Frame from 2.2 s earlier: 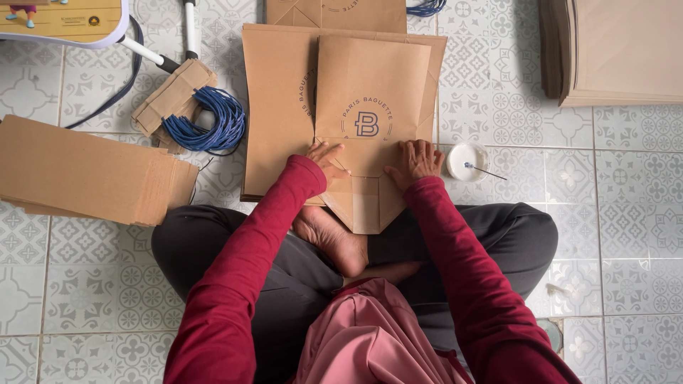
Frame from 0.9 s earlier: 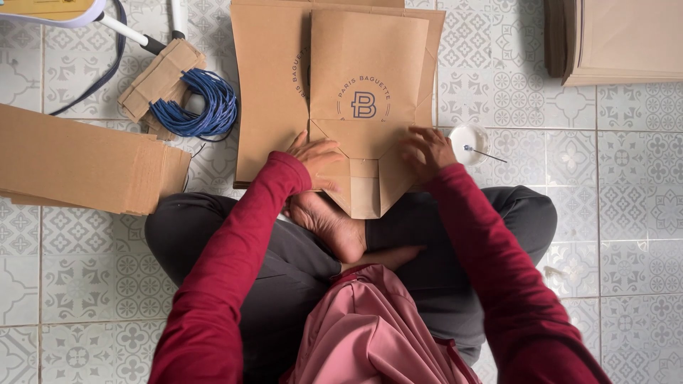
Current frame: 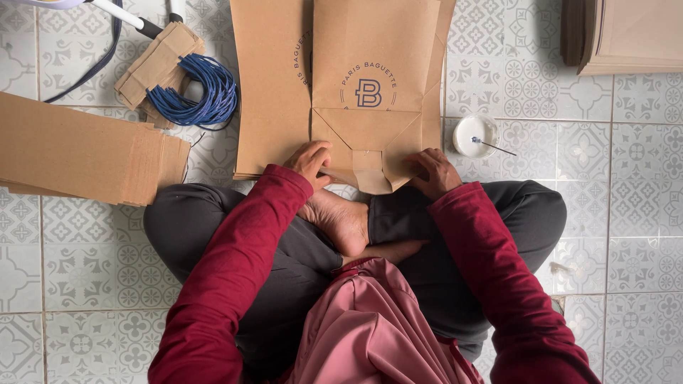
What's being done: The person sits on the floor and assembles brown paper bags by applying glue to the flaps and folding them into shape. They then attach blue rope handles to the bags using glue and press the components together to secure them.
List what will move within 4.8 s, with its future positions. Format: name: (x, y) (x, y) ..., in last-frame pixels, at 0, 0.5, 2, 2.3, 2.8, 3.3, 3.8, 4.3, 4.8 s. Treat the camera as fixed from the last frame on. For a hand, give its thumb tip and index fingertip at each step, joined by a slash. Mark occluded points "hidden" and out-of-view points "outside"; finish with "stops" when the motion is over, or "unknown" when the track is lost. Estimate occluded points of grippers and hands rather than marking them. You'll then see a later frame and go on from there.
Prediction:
brown paper bag with logo: (370, 94) (370, 86) (370, 82) (369, 80) (370, 80) (369, 82) (368, 80) (368, 80) (376, 79)
left hand: (328, 177)/(323, 165) (333, 164)/(329, 138) (352, 167)/(350, 137) (354, 166)/(348, 133) (353, 164)/(348, 131) (334, 186)/(323, 157) (342, 175)/(331, 150) (346, 167)/(341, 139) (363, 160)/(354, 133)
right hand: (407, 180)/(405, 158) (400, 171)/(410, 143) (357, 182)/(362, 149) (363, 168)/(364, 141) (361, 162)/(360, 134) (355, 157)/(351, 127) (355, 155)/(351, 126) (349, 154)/(351, 128) (371, 163)/(375, 134)

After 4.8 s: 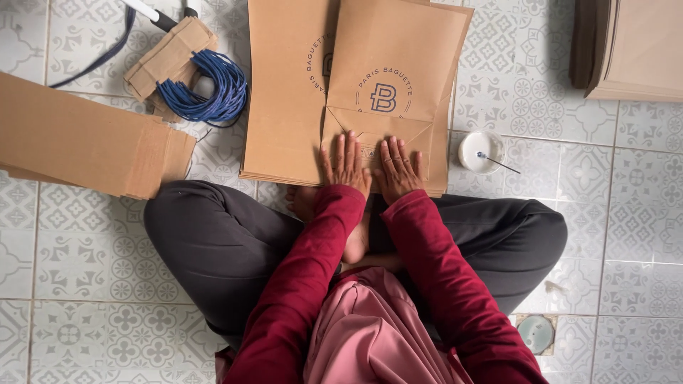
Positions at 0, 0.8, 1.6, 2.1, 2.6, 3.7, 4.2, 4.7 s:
brown paper bag with logo: (385, 89) (387, 86) (373, 79) stops
left hand: (367, 168)/(360, 141) (390, 162)/(391, 135) (384, 153)/(379, 126) (386, 154)/(379, 124) (379, 156)/(380, 127) (333, 184)/(321, 158) (359, 166)/(344, 139) (336, 192)/(330, 164)
right hand: (374, 171)/(381, 143) (413, 196)/(414, 171) (370, 146)/(379, 119) (402, 184)/(414, 156) (377, 183)/(376, 158) (358, 147)/(356, 121) stops

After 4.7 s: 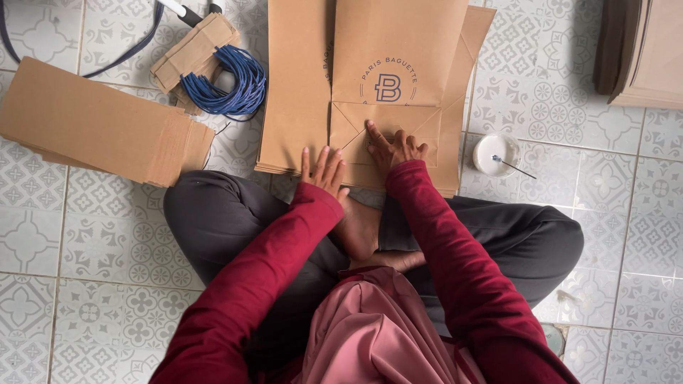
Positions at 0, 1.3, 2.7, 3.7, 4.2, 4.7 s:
left hand: (348, 190)/(344, 161) (354, 162)/(336, 138) (380, 160)/(376, 130) (397, 156)/(403, 128) stops
right hand: (371, 148)/(369, 121) (379, 145)/(369, 123) (405, 159)/(400, 134) (430, 186)/(427, 170) (405, 156)/(405, 138) (422, 169)/(428, 151)

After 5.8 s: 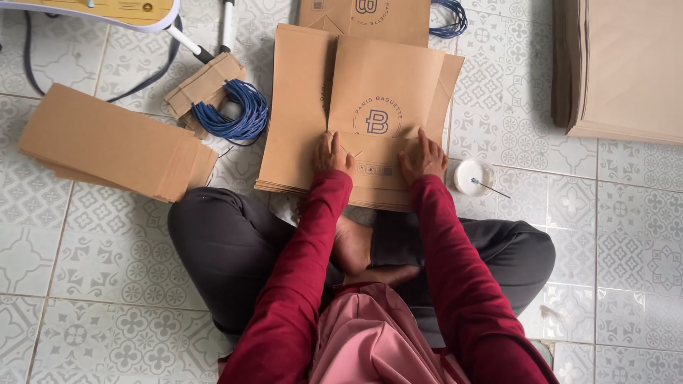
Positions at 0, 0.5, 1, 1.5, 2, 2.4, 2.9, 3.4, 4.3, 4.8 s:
brown paper bag with logo: (380, 111) (353, 122) (325, 150) (350, 145) (361, 152) (348, 149) (351, 149) (370, 146) (374, 128) (374, 128)
left hand: (351, 157)/(336, 133) (335, 157)/(330, 157) (356, 192)/(338, 187) (304, 199)/(290, 194) (391, 234)/(396, 228) (333, 196)/(318, 176) (301, 186)/(290, 173) (327, 200)/(321, 184) (184, 96)/(185, 101) (185, 100)/(189, 99)
right hand: (401, 153)/(421, 128) (450, 157)/(471, 145) (388, 201)/(389, 200) (429, 177)/(434, 177) (418, 138)/(430, 119) (396, 182)/(405, 167) (388, 185)/(399, 170) (407, 182)/(416, 164) (234, 97)/(238, 80) (237, 93)/(240, 88)

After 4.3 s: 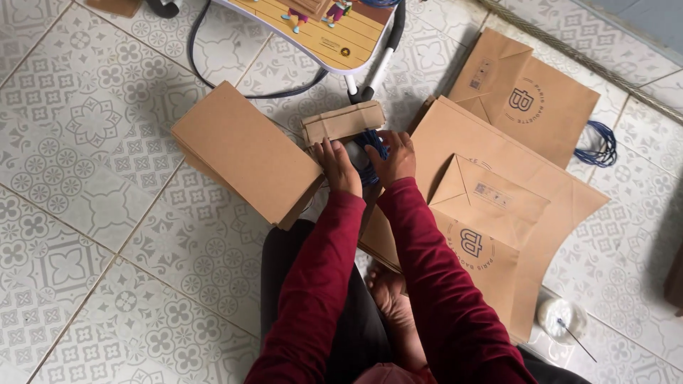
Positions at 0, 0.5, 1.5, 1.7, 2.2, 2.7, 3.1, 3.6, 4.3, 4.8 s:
blue rope handle with paper strip: hidden hidden (530, 292) (533, 293) (523, 298) (518, 289) (516, 302) (510, 295) (561, 305) (550, 302)
blue rope handle with paper strip: hidden hidden hidden (639, 336) (652, 328) stops
thin glue applicator stick: (577, 340) (577, 340) (577, 340) (577, 340) (577, 340) (565, 324) (574, 324) (575, 323) (568, 321) (561, 324)
left hand: (335, 142)/(325, 138) (336, 147)/(330, 140) (500, 305)/(497, 296) (505, 303)/(498, 297) (505, 298)/(515, 299) (502, 299)/(507, 294) (494, 305)/(500, 305) (491, 293)/(491, 295) (548, 314)/(553, 311) (540, 310)/(542, 304)
right hand: (366, 147)/(377, 134) (371, 146)/(376, 142) (547, 327)/(553, 328) (555, 329)/(557, 329) (560, 331)/(562, 325) (573, 336)/(575, 331) (586, 340)/(588, 338) (584, 340)/(585, 336) (579, 336)/(580, 332) (571, 337)/(572, 332)

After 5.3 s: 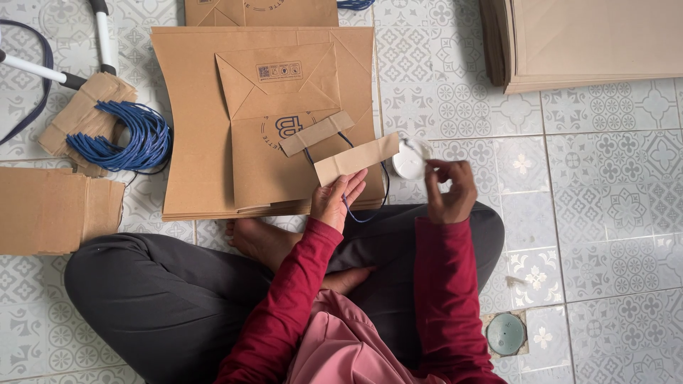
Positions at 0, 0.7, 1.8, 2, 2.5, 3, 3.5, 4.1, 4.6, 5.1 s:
thin glue applicator stick: (418, 153) (401, 164) (408, 161) (396, 168) (419, 158) (419, 161) (386, 174) (377, 176) (411, 160) (408, 160)
right hand: (432, 168)/(429, 162) (411, 174)/(409, 170) (415, 171)/(412, 168) (404, 176)/(402, 173) (425, 169)/(421, 164) (428, 173)/(424, 168) (397, 183)/(392, 179) (387, 185)/(383, 182) (428, 169)/(424, 166) (424, 167)/(421, 164)

